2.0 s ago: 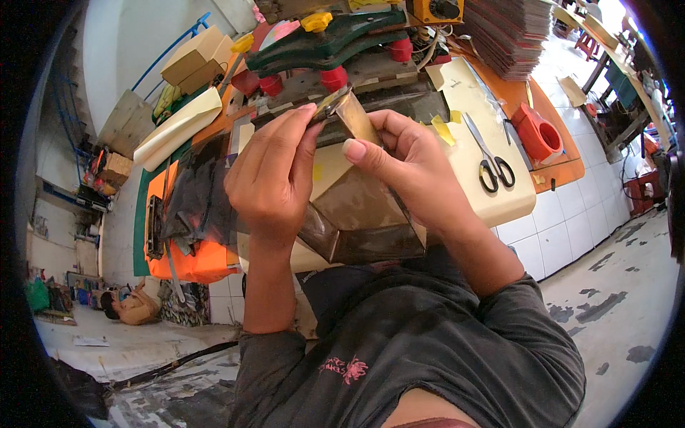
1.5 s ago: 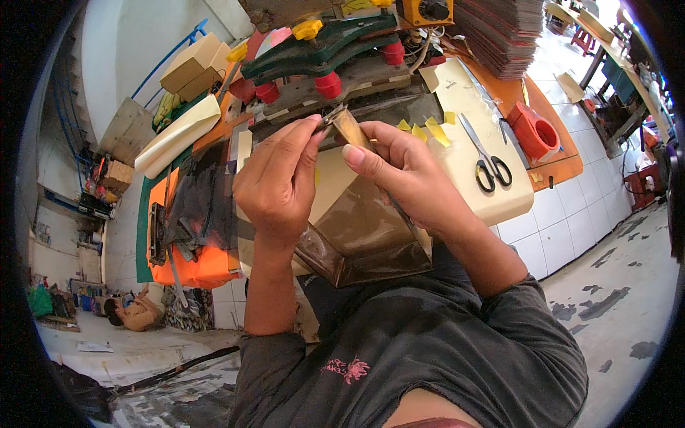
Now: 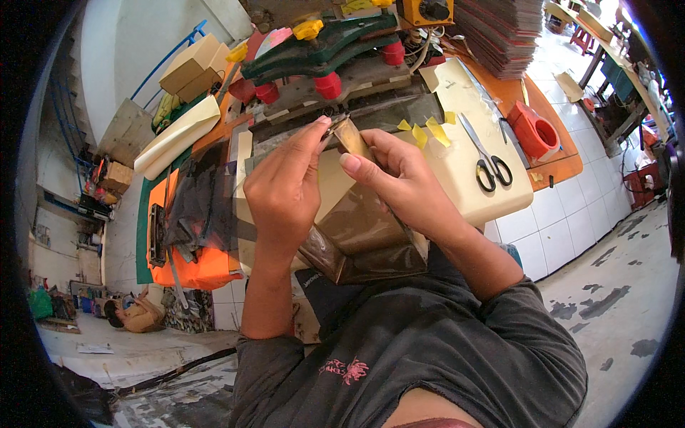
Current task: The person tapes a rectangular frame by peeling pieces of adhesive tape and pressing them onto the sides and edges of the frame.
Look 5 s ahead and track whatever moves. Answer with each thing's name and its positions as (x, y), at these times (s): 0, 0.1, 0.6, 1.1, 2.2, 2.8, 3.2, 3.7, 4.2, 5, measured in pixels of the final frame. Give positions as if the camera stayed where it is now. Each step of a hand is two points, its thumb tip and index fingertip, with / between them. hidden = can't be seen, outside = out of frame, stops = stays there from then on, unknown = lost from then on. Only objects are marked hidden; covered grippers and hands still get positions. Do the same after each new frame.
rectangular frame of smoky plastic with a taped metal plate: (356, 212) (357, 212) (356, 216) (353, 219) (354, 218) (348, 194) (376, 171) (377, 156) (393, 152) (405, 157)
left hand: (317, 145)/(322, 122) (319, 145)/(323, 123) (326, 152)/(330, 127) (324, 159)/(333, 133) (328, 181)/(333, 129) (297, 212)/(214, 130) (224, 215)/(232, 176) (310, 239)/(311, 171) (356, 230)/(333, 181) (369, 229)/(341, 186)
right hand: (342, 160)/(349, 163) (343, 160)/(351, 164) (350, 171)/(350, 163) (346, 184)/(347, 166) (357, 200)/(355, 160) (415, 146)/(399, 137) (466, 109)/(437, 110) (482, 96)/(445, 89) (491, 126)/(450, 94) (493, 134)/(457, 111)

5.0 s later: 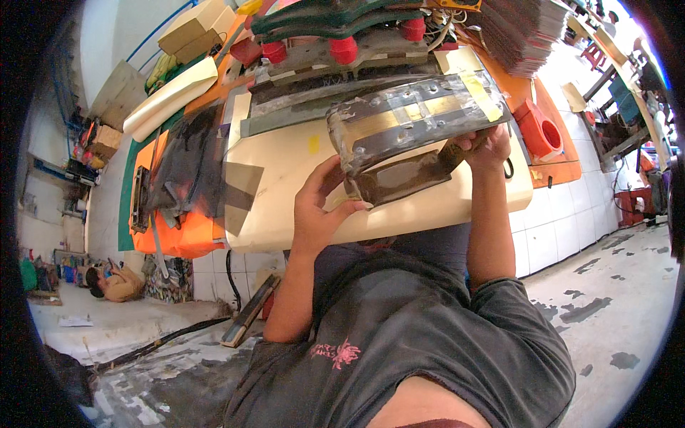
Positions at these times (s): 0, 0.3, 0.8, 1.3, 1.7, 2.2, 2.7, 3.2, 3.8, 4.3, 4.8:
left hand: (366, 205)/(341, 157) (365, 205)/(340, 158) (359, 205)/(333, 160) (360, 205)/(333, 158) (349, 214)/(324, 140) (324, 129)/(333, 108) (325, 117)/(335, 114) (321, 114)/(328, 116) (331, 133)/(332, 105) (324, 109)/(335, 108) (315, 104)/(333, 105)
right hand: (505, 124)/(471, 96) (500, 131)/(463, 93) (491, 138)/(454, 102) (487, 140)/(460, 107) (486, 141)/(466, 112) (479, 131)/(467, 110) (481, 132)/(463, 115) stops

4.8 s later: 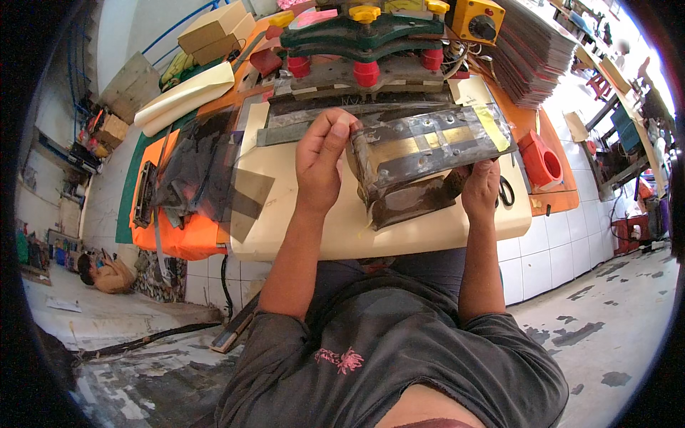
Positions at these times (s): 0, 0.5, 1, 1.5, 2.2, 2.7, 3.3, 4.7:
rectangular frame of smoky plastic with a taped metal plate: (426, 159) (424, 157) (427, 155) (429, 155) (409, 165) (396, 164) (396, 158) (403, 154)
left hand: (337, 122)/(353, 125) (334, 118)/(357, 124) (344, 120)/(354, 135) (340, 122)/(362, 129) (351, 120)/(366, 131) (355, 118)/(367, 132) (353, 119)/(363, 132) (369, 123)/(367, 135)
right hand: (488, 158)/(469, 139) (484, 160)/(462, 145) (483, 147)/(466, 129) (521, 155)/(518, 138) (411, 218)/(403, 185) (413, 209)/(420, 192) (416, 212)/(400, 194) (413, 203)/(403, 185)

